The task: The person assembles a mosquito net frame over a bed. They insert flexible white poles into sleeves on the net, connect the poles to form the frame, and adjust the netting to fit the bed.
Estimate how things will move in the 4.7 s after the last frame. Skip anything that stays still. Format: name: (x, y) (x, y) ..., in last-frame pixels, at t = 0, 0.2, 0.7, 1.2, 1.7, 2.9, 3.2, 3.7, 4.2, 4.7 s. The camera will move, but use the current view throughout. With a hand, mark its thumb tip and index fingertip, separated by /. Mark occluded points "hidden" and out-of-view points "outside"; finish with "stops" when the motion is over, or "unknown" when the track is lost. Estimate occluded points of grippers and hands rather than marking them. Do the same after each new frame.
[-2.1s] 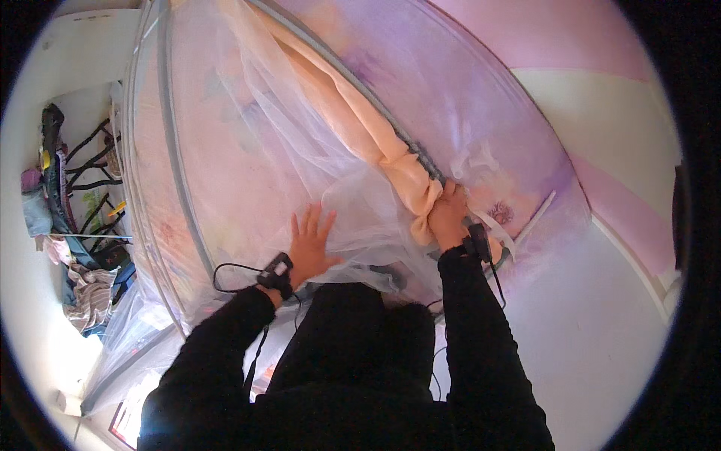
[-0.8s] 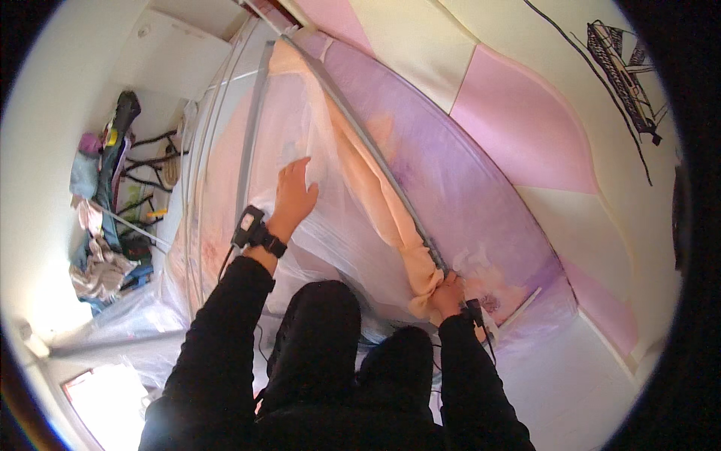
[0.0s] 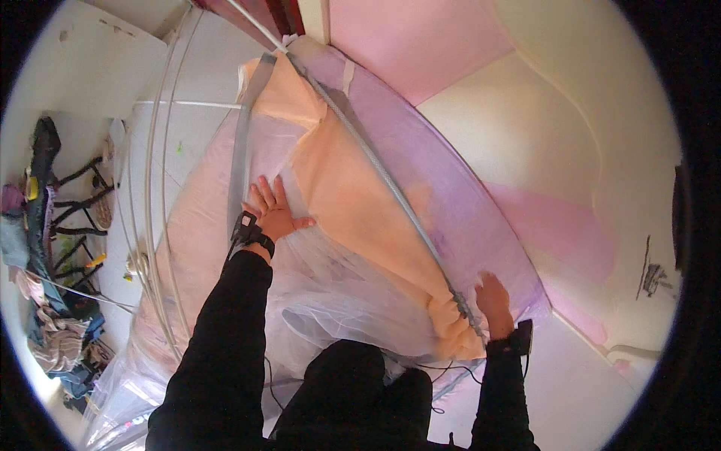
sheer mosquito net with peach and gray trim: (332, 254) (332, 254) (332, 254) (332, 254) (337, 226) (338, 246) (330, 237) (312, 237) (302, 239) (305, 243)
flexible white pole: (355, 135) (355, 135) (355, 135) (355, 135) (271, 132) (320, 121) (312, 129) (300, 145) (299, 148) (266, 138)
white plastic pole connector: hidden hidden hidden hidden hidden hidden (179, 25) (160, 45) (152, 37) (108, 35)
left hand: (313, 222)/(273, 180) (316, 228)/(275, 182) (319, 234)/(287, 191) (326, 237)/(297, 196) (323, 239)/(295, 206) (317, 233)/(292, 199) (305, 223)/(282, 187) (237, 105)/(234, 101) (252, 103)/(258, 109) (218, 98)/(228, 98)
right hand: (477, 285)/(481, 276) (425, 179)/(426, 174) (352, 73)/(367, 74) (309, 34)/(313, 39) (224, 101)/(223, 103) (330, 167)/(340, 173) (354, 212)/(360, 213) (343, 223)/(349, 223) (378, 249)/(382, 245) (392, 261)/(395, 255)

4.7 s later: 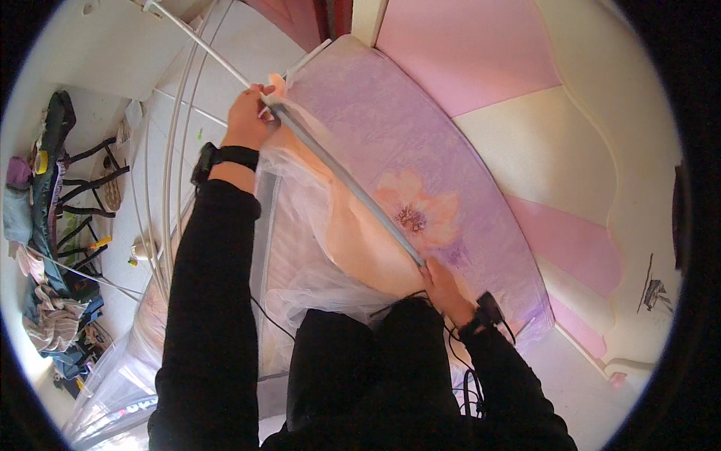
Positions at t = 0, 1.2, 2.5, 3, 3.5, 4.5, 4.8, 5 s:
sheer mosquito net with peach and gray trim: (327, 242) (320, 239) (336, 235) (329, 231) (336, 254) (374, 274) stops
flexible white pole: (299, 133) (235, 76) (68, 210) (67, 367) (70, 379) outside outside outside
white plastic pole connector: (150, 5) hidden hidden hidden hidden hidden hidden outside
left hand: (257, 87)/(267, 88) (226, 55)/(228, 56) (15, 227)/(22, 229) (60, 374)/(58, 376) (109, 409)/(124, 410) unknown
right hand: (420, 265)/(422, 260) (435, 286)/(434, 283) (435, 220)/(437, 220) (426, 267)/(433, 255) (433, 341)/(439, 330) (446, 429)/(449, 420) (447, 443)/(456, 429) outside/(422, 442)

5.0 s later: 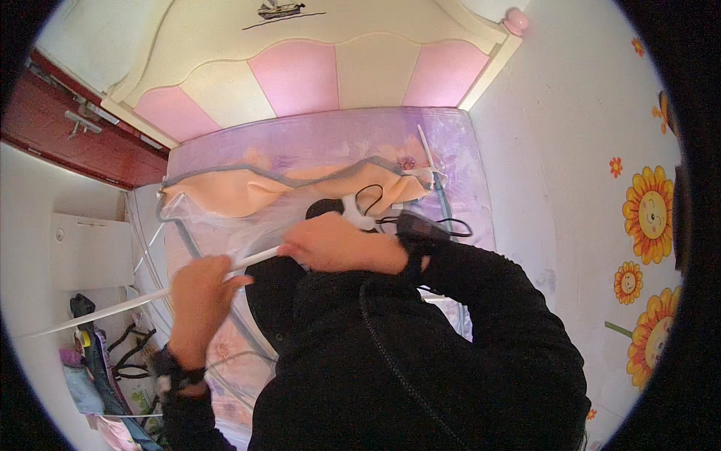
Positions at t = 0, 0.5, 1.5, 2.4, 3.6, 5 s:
flexible white pole: (169, 292) (183, 304) (190, 307) (199, 283) (174, 232) (152, 238)
white plastic pole connector: (356, 212) hidden hidden (353, 148) (285, 126) (285, 126)
left hand: (239, 283)/(224, 272) (268, 291)/(239, 292) (254, 300)/(242, 299) (253, 277)/(245, 275) (261, 244)/(245, 224) (271, 292)/(259, 286)
right hand: (284, 254)/(301, 248) (305, 276)/(312, 262) (364, 144)/(372, 143) (346, 155)/(357, 143) (278, 218)/(284, 224) (189, 226)/(198, 228)

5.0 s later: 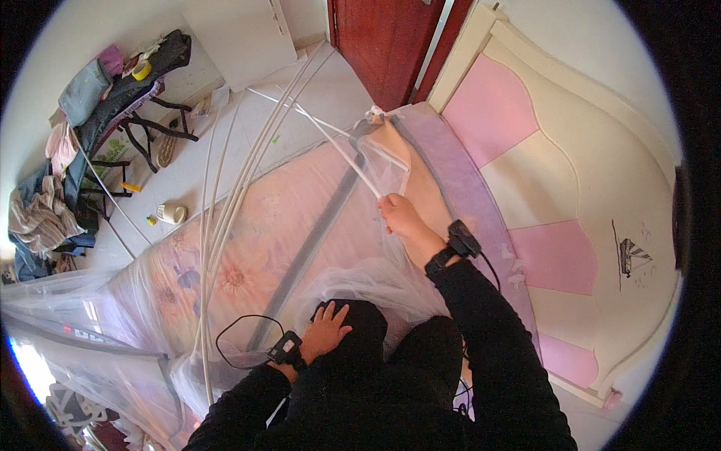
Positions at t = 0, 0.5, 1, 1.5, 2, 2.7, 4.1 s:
flexible white pole: (336, 147) (341, 158) (341, 158) (341, 158) (341, 158) (342, 155) (282, 144)
flexible white pole: (332, 127) (332, 127) (332, 127) (332, 127) (332, 127) (332, 127) (289, 137)
left hand: (350, 328)/(345, 306) (342, 323)/(339, 301) (355, 308)/(357, 295) (349, 324)/(347, 308) (336, 304)/(332, 289) (341, 141)/(347, 151) (324, 201)/(308, 202)
right hand: (379, 200)/(379, 209) (397, 262)/(401, 247) (467, 387)/(468, 385) (469, 371)/(477, 371) (470, 308)/(479, 293) (403, 222)/(439, 194) (416, 221)/(447, 195)

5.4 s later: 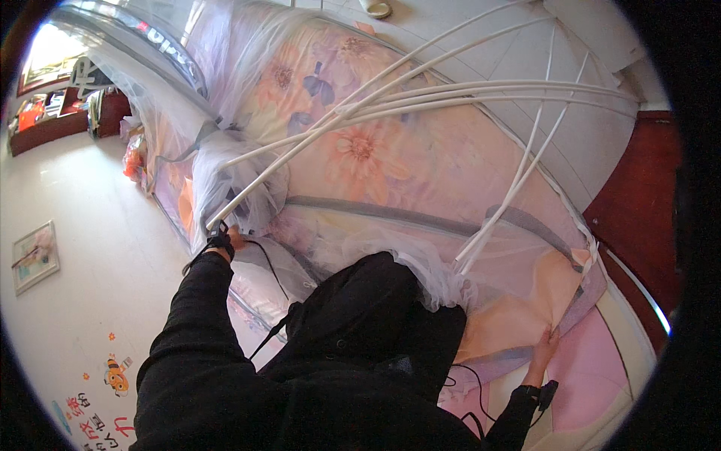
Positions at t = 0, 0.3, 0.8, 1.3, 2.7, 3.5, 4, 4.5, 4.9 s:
sheer mosquito net with peach and gray trim: (439, 276) (437, 274) (467, 266) (250, 181) stops
left hand: (247, 244)/(233, 234) (325, 217)/(322, 205) (476, 177)/(478, 147) (473, 156)/(482, 141) (496, 173)/(480, 141) (459, 199)/(456, 174) (271, 372)/(263, 354) (315, 244)/(324, 223) (333, 276)/(335, 253)
right hand: (549, 327)/(552, 324) (541, 322)/(546, 316) (531, 312)/(531, 308) (592, 258)/(597, 248) (595, 259)/(593, 252) (546, 269)/(560, 289) (549, 324)/(548, 317) (545, 352)/(552, 336) (557, 368)/(566, 353)

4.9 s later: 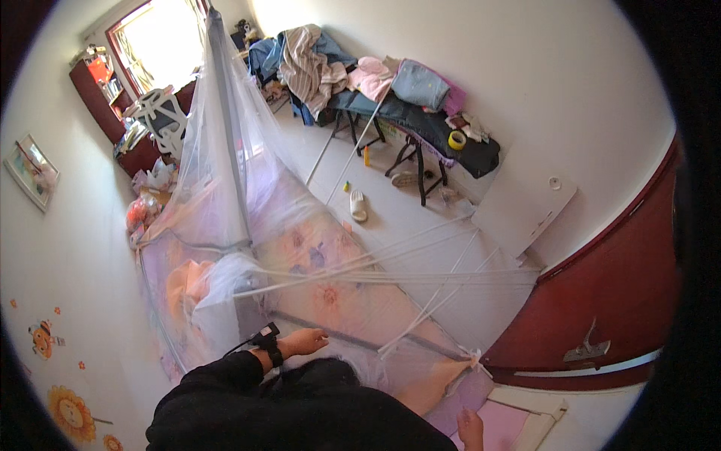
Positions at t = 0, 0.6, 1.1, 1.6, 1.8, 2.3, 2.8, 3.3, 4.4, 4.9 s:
sheer mosquito net with peach and gray trim: (242, 293) (242, 293) (242, 293) (242, 293) (242, 293) (242, 293) (241, 292) (232, 291) (218, 268) (210, 251)
white pole in a gray sleeve: (161, 327) (161, 327) (161, 327) (161, 327) (161, 327) (161, 327) (163, 343) (156, 339) (154, 321) (184, 340)
left hand: (327, 343)/(326, 337) (257, 379)/(254, 379) (218, 362)/(221, 364) (205, 367)/(208, 370) (206, 370)/(209, 372) (183, 388)/(185, 390) (191, 356)/(188, 360) (180, 351)/(187, 361) (180, 340)/(186, 346) (190, 349)/(191, 352)
right hand: (458, 417)/(463, 410) (447, 382)/(450, 376) (392, 376)/(398, 370) (335, 331)/(340, 325) (320, 322)/(322, 316) (302, 300)/(302, 296) (247, 338)/(253, 333) (199, 318)/(204, 314) (168, 317)/(172, 320) (181, 318)/(184, 320)

